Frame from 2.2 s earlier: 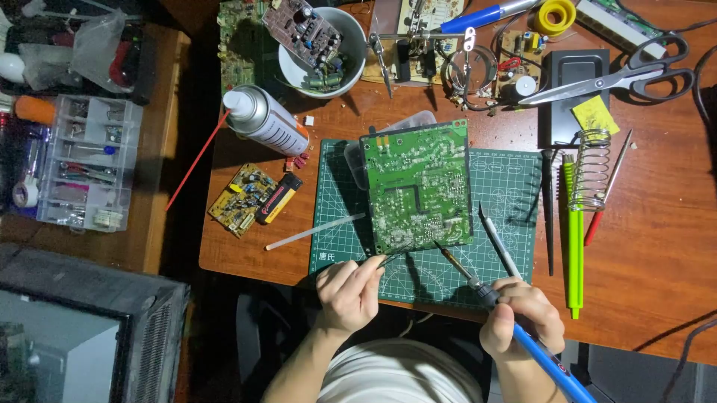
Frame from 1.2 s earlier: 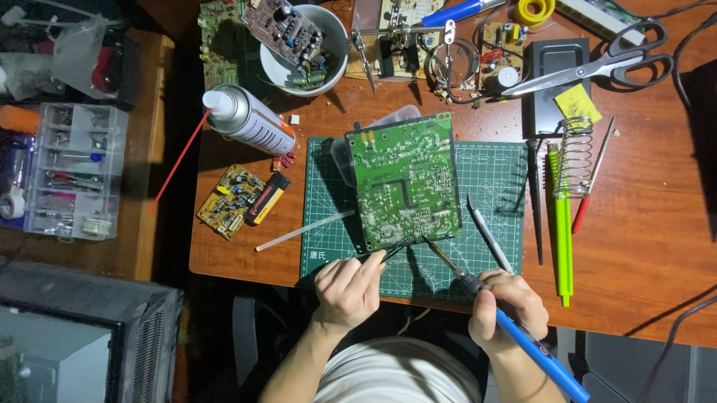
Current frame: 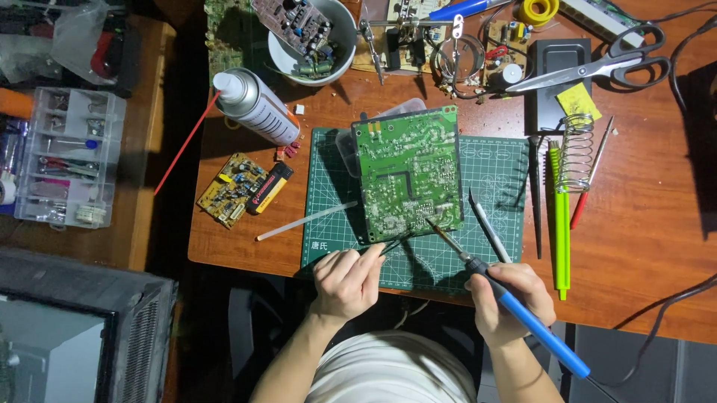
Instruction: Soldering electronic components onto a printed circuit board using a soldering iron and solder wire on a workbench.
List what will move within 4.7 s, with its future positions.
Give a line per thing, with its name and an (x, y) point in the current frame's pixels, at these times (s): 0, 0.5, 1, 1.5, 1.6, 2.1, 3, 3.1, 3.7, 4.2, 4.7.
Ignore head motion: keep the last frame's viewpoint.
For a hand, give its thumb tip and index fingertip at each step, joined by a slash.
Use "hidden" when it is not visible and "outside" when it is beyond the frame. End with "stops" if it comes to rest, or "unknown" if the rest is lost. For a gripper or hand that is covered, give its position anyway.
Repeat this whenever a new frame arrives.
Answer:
blue soldering iron: (507, 300) (503, 304) (500, 303) (500, 305) (499, 304) (495, 308) (496, 312) stops
black curved tweezers: (385, 249) (386, 247) (383, 247) (381, 248) (381, 248) (381, 248) (384, 249) (385, 248) (368, 247) (354, 235) (355, 219)
left hand: (380, 255)/(382, 245) (380, 254)/(383, 244) (379, 255)/(380, 244) (377, 255)/(380, 244) (377, 255)/(380, 244) (378, 254)/(379, 243) (381, 257)/(382, 244) (381, 259)/(383, 245) (364, 254)/(365, 245) (348, 242)/(355, 232) (350, 229)/(355, 218)
right hand: (478, 275)/(493, 271) (477, 278)/(488, 277) (473, 276)/(484, 275) (476, 277)/(485, 275) (475, 277)/(483, 276) (469, 278)/(479, 278) (469, 280)/(479, 281) stops

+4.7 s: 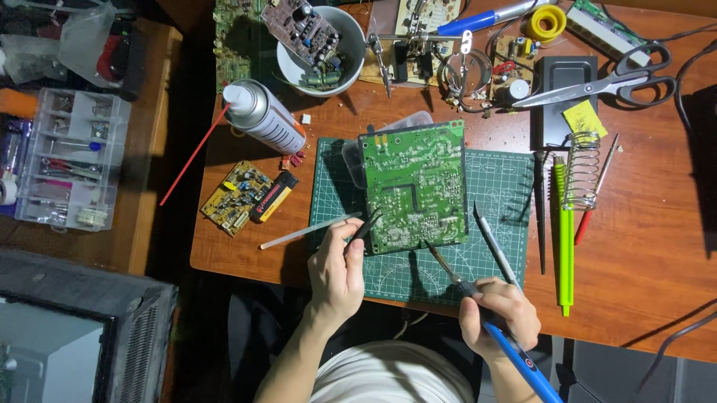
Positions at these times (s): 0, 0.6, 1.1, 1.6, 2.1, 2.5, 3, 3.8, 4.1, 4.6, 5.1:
black curved tweezers: (361, 232) (363, 232) (364, 235) (364, 235) (365, 235) (366, 235) (368, 235) (368, 235) (367, 235) (353, 238) (362, 254)
left hand: (355, 242)/(360, 230) (356, 244)/(361, 231) (357, 247)/(362, 235) (355, 247)/(360, 239) (356, 248)/(361, 240) (359, 249)/(362, 237) (360, 249)/(363, 237) (360, 250)/(364, 239) (359, 249)/(364, 239) (357, 246)/(363, 242) (393, 258)/(364, 247)

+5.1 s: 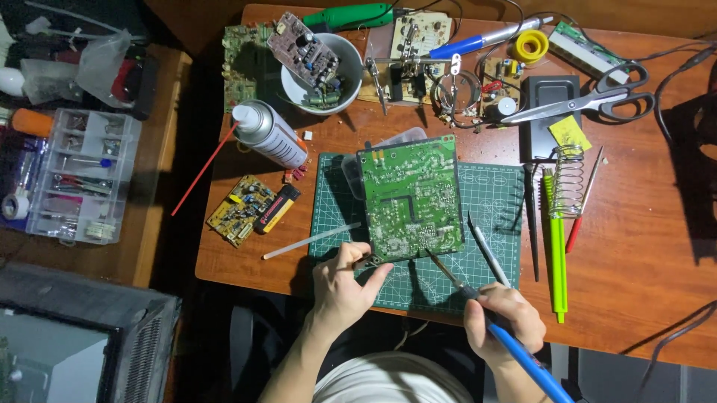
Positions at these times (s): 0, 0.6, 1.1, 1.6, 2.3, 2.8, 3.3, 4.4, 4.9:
left hand: (391, 266)/(363, 255) (387, 264)/(363, 258) (387, 263)/(364, 258) (387, 264)/(364, 259) (388, 262)/(365, 259) (389, 262)/(366, 263) (384, 259)/(361, 276) (378, 254)/(354, 270) (385, 259)/(357, 274)
right hand: (472, 301)/(483, 303) (463, 306)/(472, 308) (458, 303)/(467, 306) (463, 306)/(474, 306) (464, 298)/(475, 299) stops

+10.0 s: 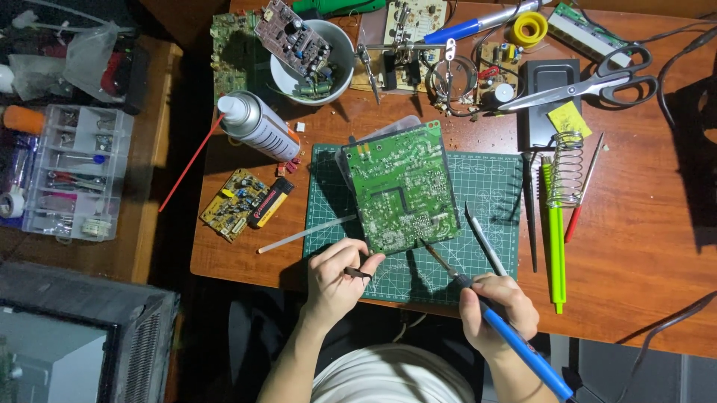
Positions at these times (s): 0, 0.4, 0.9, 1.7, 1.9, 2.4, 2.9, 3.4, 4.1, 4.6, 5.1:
left hand: (381, 255)/(360, 267) (381, 254)/(357, 270) (379, 255)/(355, 274) (381, 255)/(351, 278) (381, 254)/(356, 275) (383, 256)/(347, 282) stops

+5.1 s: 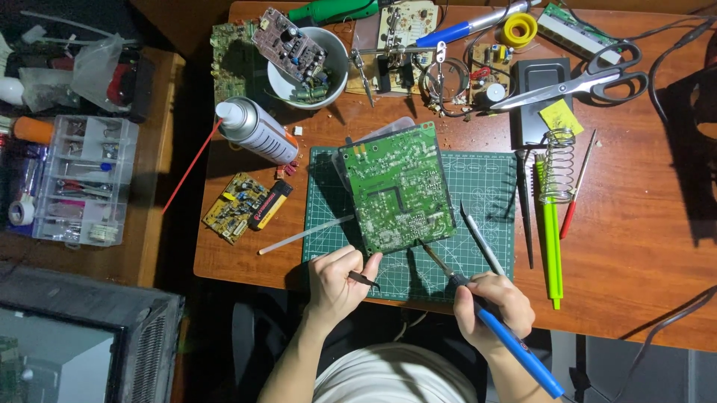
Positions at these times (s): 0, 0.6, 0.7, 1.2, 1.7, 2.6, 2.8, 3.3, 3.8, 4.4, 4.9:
blue soldering iron: (491, 319) (486, 319) (493, 319) (498, 331) (505, 331) (511, 315) (510, 316) (507, 321) (551, 315) (549, 312) (547, 307)
black curved tweezers: (360, 276) (361, 278) (360, 277) (359, 278) (358, 242) (346, 253) (347, 255) (351, 248) (379, 265) (439, 211) (443, 205)
left hand: (381, 254)/(346, 281) (381, 254)/(346, 281) (382, 254)/(347, 281) (381, 255)/(346, 281) (389, 259)/(359, 237) (349, 254)/(354, 249) (345, 258)/(354, 260) (355, 256)/(354, 250) (374, 269)/(379, 254) (429, 216)/(438, 207) (427, 214)/(439, 203)
right hand: (463, 288)/(471, 291) (456, 287)/(466, 291) (462, 288)/(472, 291) (475, 299)/(481, 303) (483, 301)/(488, 303) (486, 279)/(496, 282) (486, 279)/(494, 285) (487, 292)/(492, 289) (542, 293)/(551, 290) (536, 287)/(539, 282) (538, 286)/(542, 283)

